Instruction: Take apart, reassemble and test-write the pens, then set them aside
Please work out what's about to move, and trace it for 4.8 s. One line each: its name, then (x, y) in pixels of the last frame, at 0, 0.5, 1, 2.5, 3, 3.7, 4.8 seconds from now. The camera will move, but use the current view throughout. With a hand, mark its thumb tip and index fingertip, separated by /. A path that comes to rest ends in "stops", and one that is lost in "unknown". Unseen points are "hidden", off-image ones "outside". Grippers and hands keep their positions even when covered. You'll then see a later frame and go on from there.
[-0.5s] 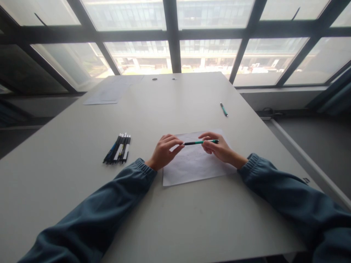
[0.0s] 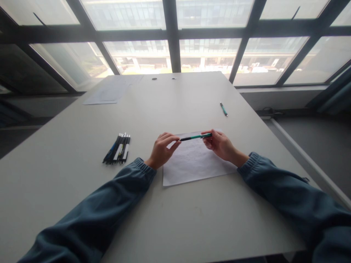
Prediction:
green pen with black grip: (196, 137) (191, 134) (188, 135) (225, 108) stops
left hand: (181, 142)/(180, 141) (177, 139)/(177, 137) (176, 136)/(174, 135) (174, 136)/(176, 130) (174, 137)/(176, 130) (173, 137)/(176, 132) (175, 139)/(178, 137)
right hand: (211, 129)/(203, 134) (208, 133)/(204, 132) (203, 137)/(203, 137) (230, 114)/(231, 115) (229, 115)/(230, 115) (227, 116)/(228, 116) (232, 113)/(230, 116)

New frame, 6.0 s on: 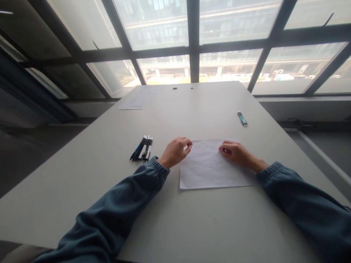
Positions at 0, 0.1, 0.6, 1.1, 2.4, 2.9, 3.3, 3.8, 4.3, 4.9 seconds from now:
blue pen with black grip: (138, 149) (138, 149) (138, 149) (138, 149) (136, 149) (167, 141) (201, 144) (211, 141) stops
left hand: (191, 146)/(192, 148) (186, 144)/(187, 145) (140, 139)/(139, 140) (142, 141)/(141, 143) (137, 150)/(136, 151) (172, 144)/(169, 142) (205, 146)/(201, 144) (198, 144)/(195, 142) stops
right hand: (222, 151)/(219, 152) (222, 151)/(219, 153) (222, 150)/(220, 152) (222, 149)/(221, 152) (222, 149)/(221, 151) (221, 147)/(219, 150) (217, 147)/(217, 145) (224, 141)/(223, 141) stops

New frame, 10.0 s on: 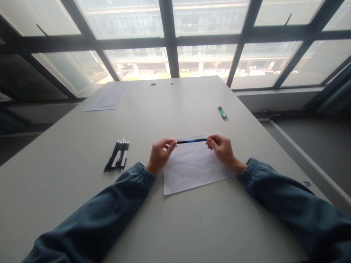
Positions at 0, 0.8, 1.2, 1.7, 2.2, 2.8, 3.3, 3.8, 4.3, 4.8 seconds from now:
left hand: (176, 143)/(177, 144) (176, 142)/(177, 146) (176, 143)/(176, 147) (177, 143)/(177, 148) (176, 143)/(176, 150) stops

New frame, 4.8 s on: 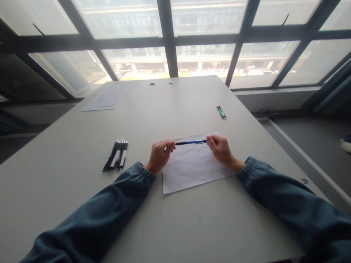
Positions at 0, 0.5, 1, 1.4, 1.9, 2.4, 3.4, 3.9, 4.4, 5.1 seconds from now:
left hand: (175, 142)/(174, 151) (174, 142)/(173, 152) (174, 142)/(173, 153) (174, 142)/(172, 153) (173, 142)/(172, 154) (173, 142)/(172, 154) (174, 143)/(176, 147) (178, 145)/(178, 144) (176, 145)/(175, 152) (176, 145)/(171, 157)

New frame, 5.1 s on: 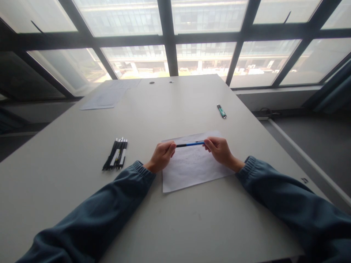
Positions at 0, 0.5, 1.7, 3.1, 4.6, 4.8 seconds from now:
left hand: (176, 144)/(171, 156) (174, 142)/(167, 155) (177, 142)/(176, 140) (177, 142)/(176, 149) (178, 143)/(177, 142) (178, 143)/(177, 143)
right hand: (205, 139)/(206, 150) (203, 142)/(202, 148) (205, 138)/(204, 145) (202, 142)/(200, 141) (204, 140)/(202, 139) (204, 140)/(202, 139)

